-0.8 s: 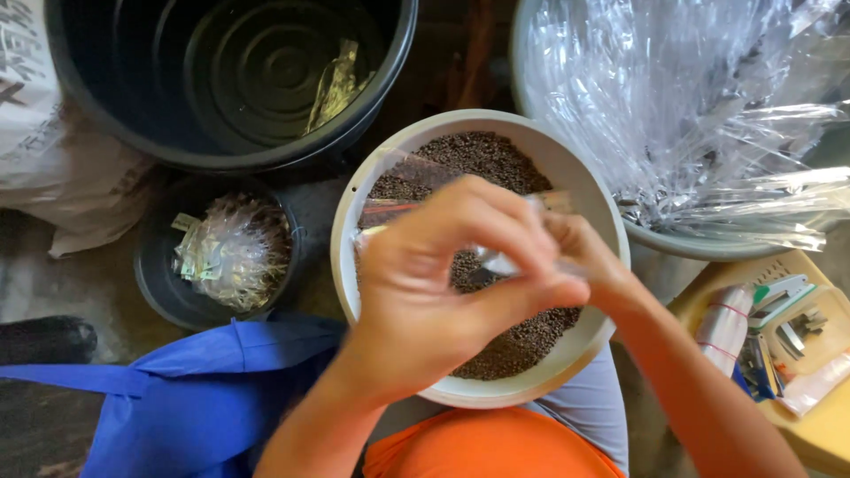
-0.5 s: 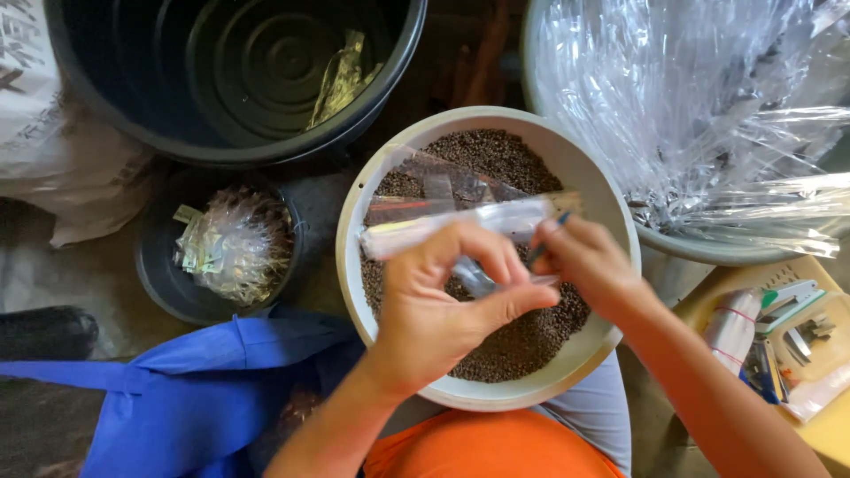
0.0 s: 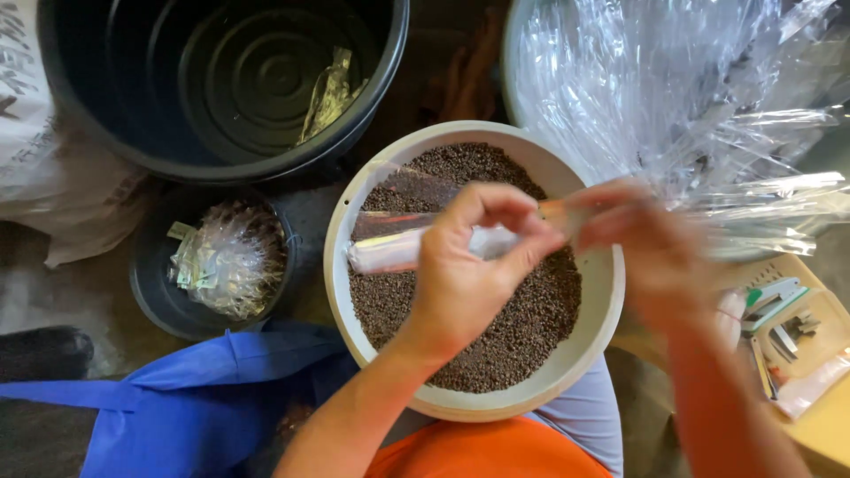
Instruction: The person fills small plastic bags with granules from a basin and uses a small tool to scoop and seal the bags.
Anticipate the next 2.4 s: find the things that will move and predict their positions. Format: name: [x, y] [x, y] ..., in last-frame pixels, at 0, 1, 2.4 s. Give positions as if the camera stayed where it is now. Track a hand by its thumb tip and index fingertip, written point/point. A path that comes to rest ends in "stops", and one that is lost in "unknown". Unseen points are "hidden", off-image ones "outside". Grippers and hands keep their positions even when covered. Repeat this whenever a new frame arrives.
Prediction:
small clear plastic bag: [560, 222] [589, 230] [542, 244]
thin dark-handled tool: [579, 236] [742, 209] hidden
left hand: [559, 238]/[533, 211] [494, 284]/[501, 269] [541, 237]/[542, 237]
right hand: [617, 248]/[591, 248] [689, 187]/[690, 199] [558, 254]/[558, 281]

